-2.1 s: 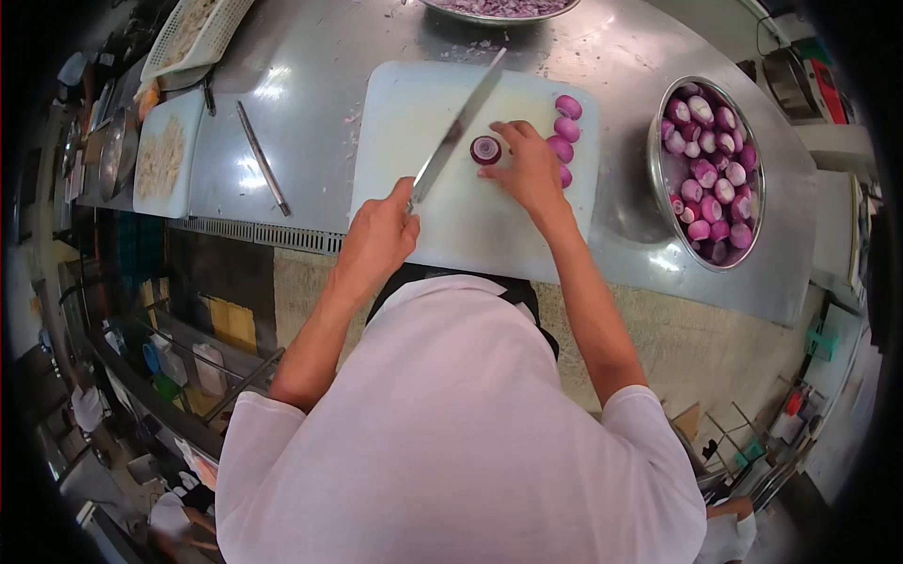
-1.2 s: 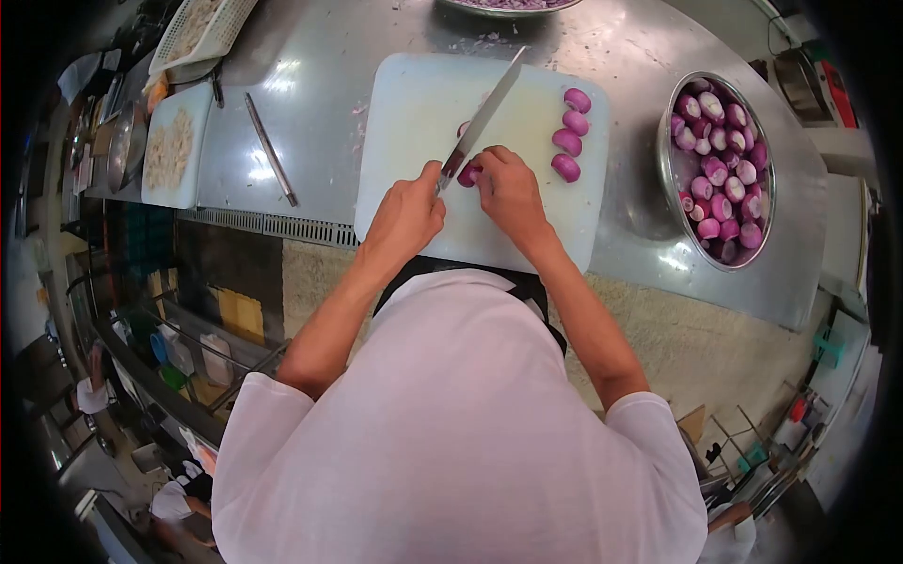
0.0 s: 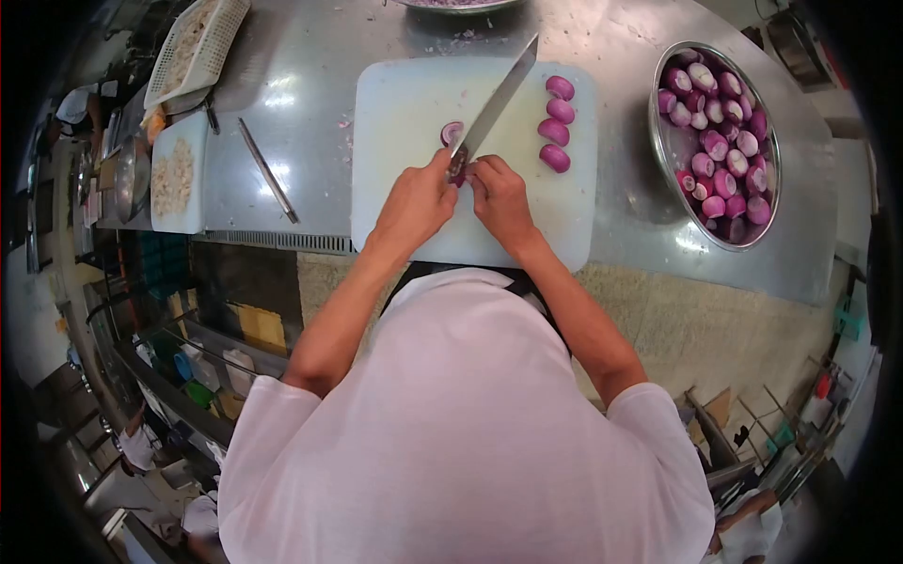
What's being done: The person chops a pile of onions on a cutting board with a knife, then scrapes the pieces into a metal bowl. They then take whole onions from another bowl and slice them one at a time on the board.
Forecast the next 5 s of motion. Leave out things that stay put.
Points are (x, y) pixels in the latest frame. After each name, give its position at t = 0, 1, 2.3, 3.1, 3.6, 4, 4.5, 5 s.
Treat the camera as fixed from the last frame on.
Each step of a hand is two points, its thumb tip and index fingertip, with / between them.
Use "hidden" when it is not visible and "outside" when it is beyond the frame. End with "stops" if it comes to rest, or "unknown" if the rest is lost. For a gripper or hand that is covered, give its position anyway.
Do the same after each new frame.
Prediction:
large kitchen knife: (491, 110) (428, 115) (499, 113) (427, 112) (427, 111) (425, 113) (445, 150) (434, 123)
dark red onion, later a half: (459, 172) (558, 179) stops
dark red onion half: (453, 134) (463, 163) hidden (562, 196) stops
peeled red onion, later a half: hidden hidden hidden hidden (683, 179) (492, 134) (457, 143) (442, 172)
left hand: (452, 184)/(449, 160) (402, 196)/(396, 171) (456, 191)/(456, 167) (405, 194)/(399, 170) (403, 194)/(396, 163) (401, 195)/(397, 171) (397, 242)/(397, 221) (405, 205)/(398, 177)
right hand: (474, 174)/(471, 168) (464, 172)/(465, 156) (483, 174)/(477, 171) (569, 211)/(563, 200) (682, 183)/(684, 167) (497, 150)/(494, 114) (474, 139)/(470, 133) (448, 175)/(442, 157)

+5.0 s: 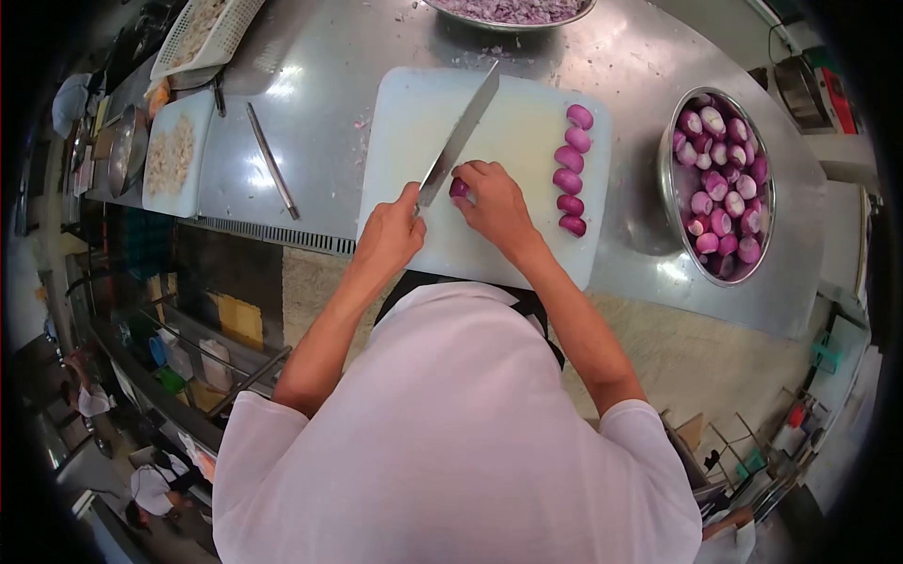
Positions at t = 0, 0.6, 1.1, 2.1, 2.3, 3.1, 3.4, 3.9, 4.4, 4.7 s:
large kitchen knife: (459, 137) (486, 127) (494, 133) (421, 130) (420, 132) (470, 125) (476, 129) (481, 130) (484, 137) (489, 126)
peeled red onion, later a half: (461, 188) (459, 192) (460, 192) (516, 120) (526, 118) (564, 110) stops
purple onion half: hidden (454, 151) (454, 151) (454, 151) (454, 151) (451, 193) stops
left hand: (419, 216)/(415, 186) (444, 208)/(440, 187) (446, 211)/(444, 187) (398, 210)/(392, 187) (398, 213)/(390, 187) (439, 205)/(434, 179) (444, 205)/(440, 181) (444, 212)/(440, 187) (441, 221)/(439, 191) (450, 203)/(450, 176)
right hand: (465, 190)/(462, 172) (474, 185)/(469, 183) (477, 187)/(473, 182) (525, 127)/(511, 115) (532, 105)/(526, 87) (466, 187)/(461, 186) (468, 189)/(463, 188) stops

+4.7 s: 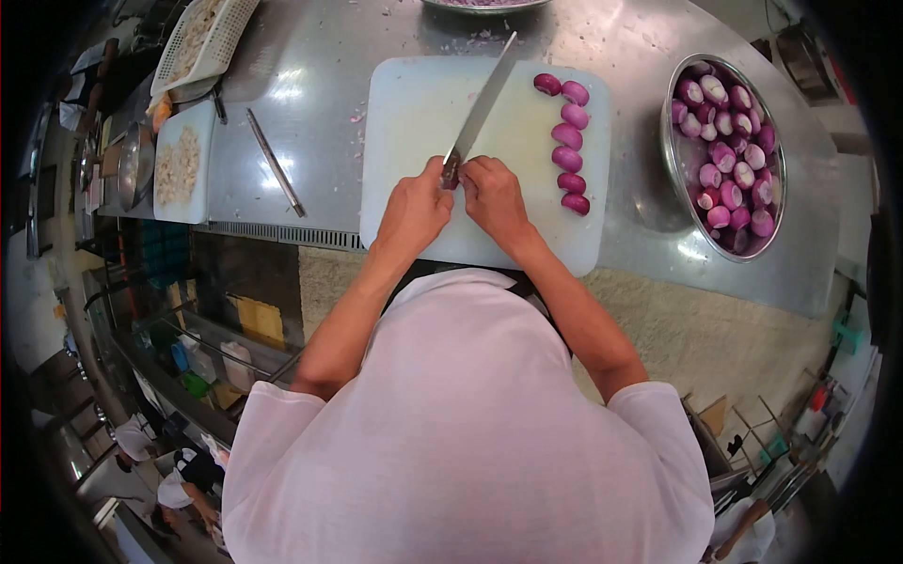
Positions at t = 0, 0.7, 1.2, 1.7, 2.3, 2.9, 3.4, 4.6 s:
large kitchen knife: (478, 109) (425, 114) (543, 95) (565, 133) (496, 115) (453, 139) (435, 146) (450, 131)
purple onion half: (453, 175) (542, 105) (574, 114) stops
light purple onion, later a half: hidden hidden hidden hidden hidden (686, 173) (476, 160) (452, 182)
left hand: (446, 188)/(444, 162) (414, 200)/(405, 173) (542, 175)/(528, 141) (560, 190)/(554, 166) (480, 190)/(481, 173) (427, 218)/(432, 188) (416, 222)/(409, 197) (425, 217)/(419, 190)
right hand: (471, 176)/(466, 174) (561, 117)/(551, 101) (553, 162)/(587, 131) (580, 161)/(601, 130) (710, 212)/(717, 205) (673, 172)/(691, 162) (482, 172)/(475, 137) (464, 181)/(458, 168)

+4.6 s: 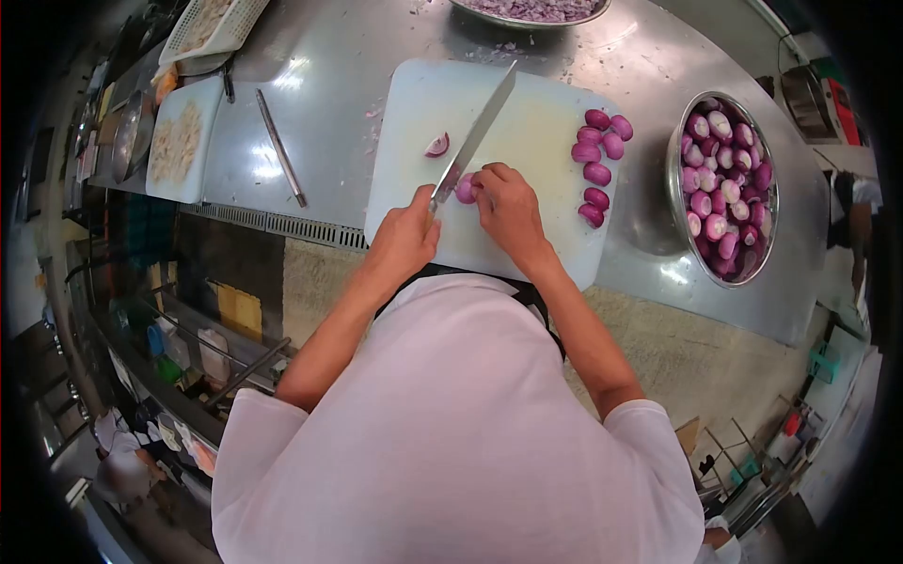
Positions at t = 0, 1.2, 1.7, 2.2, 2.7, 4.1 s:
large kitchen knife: (473, 138) (507, 136) (516, 135) (466, 102) (431, 108) (506, 139)
light purple onion, later a half: (467, 189) (467, 189) (473, 191) (465, 189) hidden (574, 230)
light purple onion half: (437, 145) (437, 145) (437, 145) (437, 145) (437, 145) (480, 201)
left hand: (438, 221)/(434, 193) (456, 221)/(455, 200) (459, 220)/(461, 195) (429, 194)/(425, 169) (403, 197)/(397, 172) (461, 224)/(457, 197)
right hand: (479, 189)/(475, 175) (488, 191)/(483, 188) (491, 191)/(486, 188) (472, 185)/(472, 177) (538, 208)/(533, 186) (498, 196)/(490, 188)

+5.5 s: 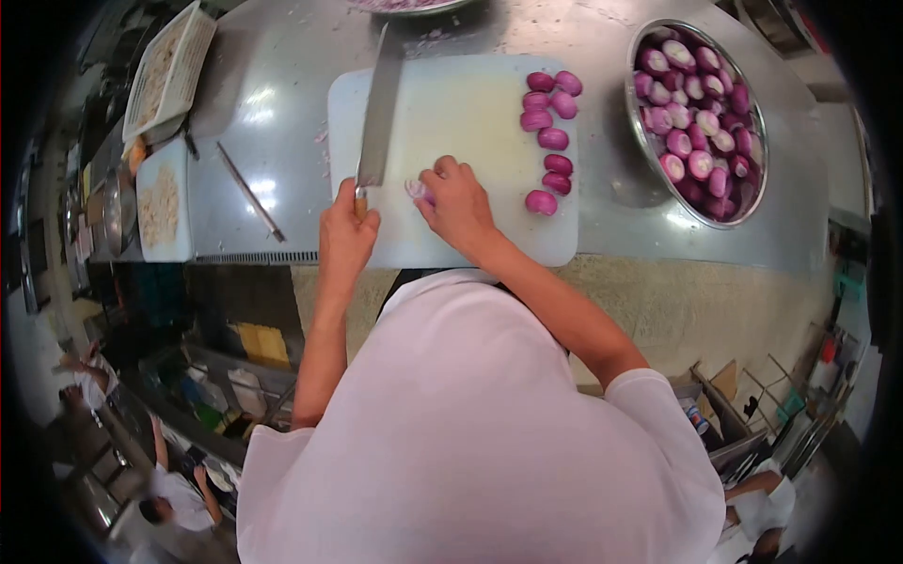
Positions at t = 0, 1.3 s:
light purple onion half: (426, 193) (497, 74)
right hand: (430, 193)/(429, 178) (577, 108)/(592, 80)

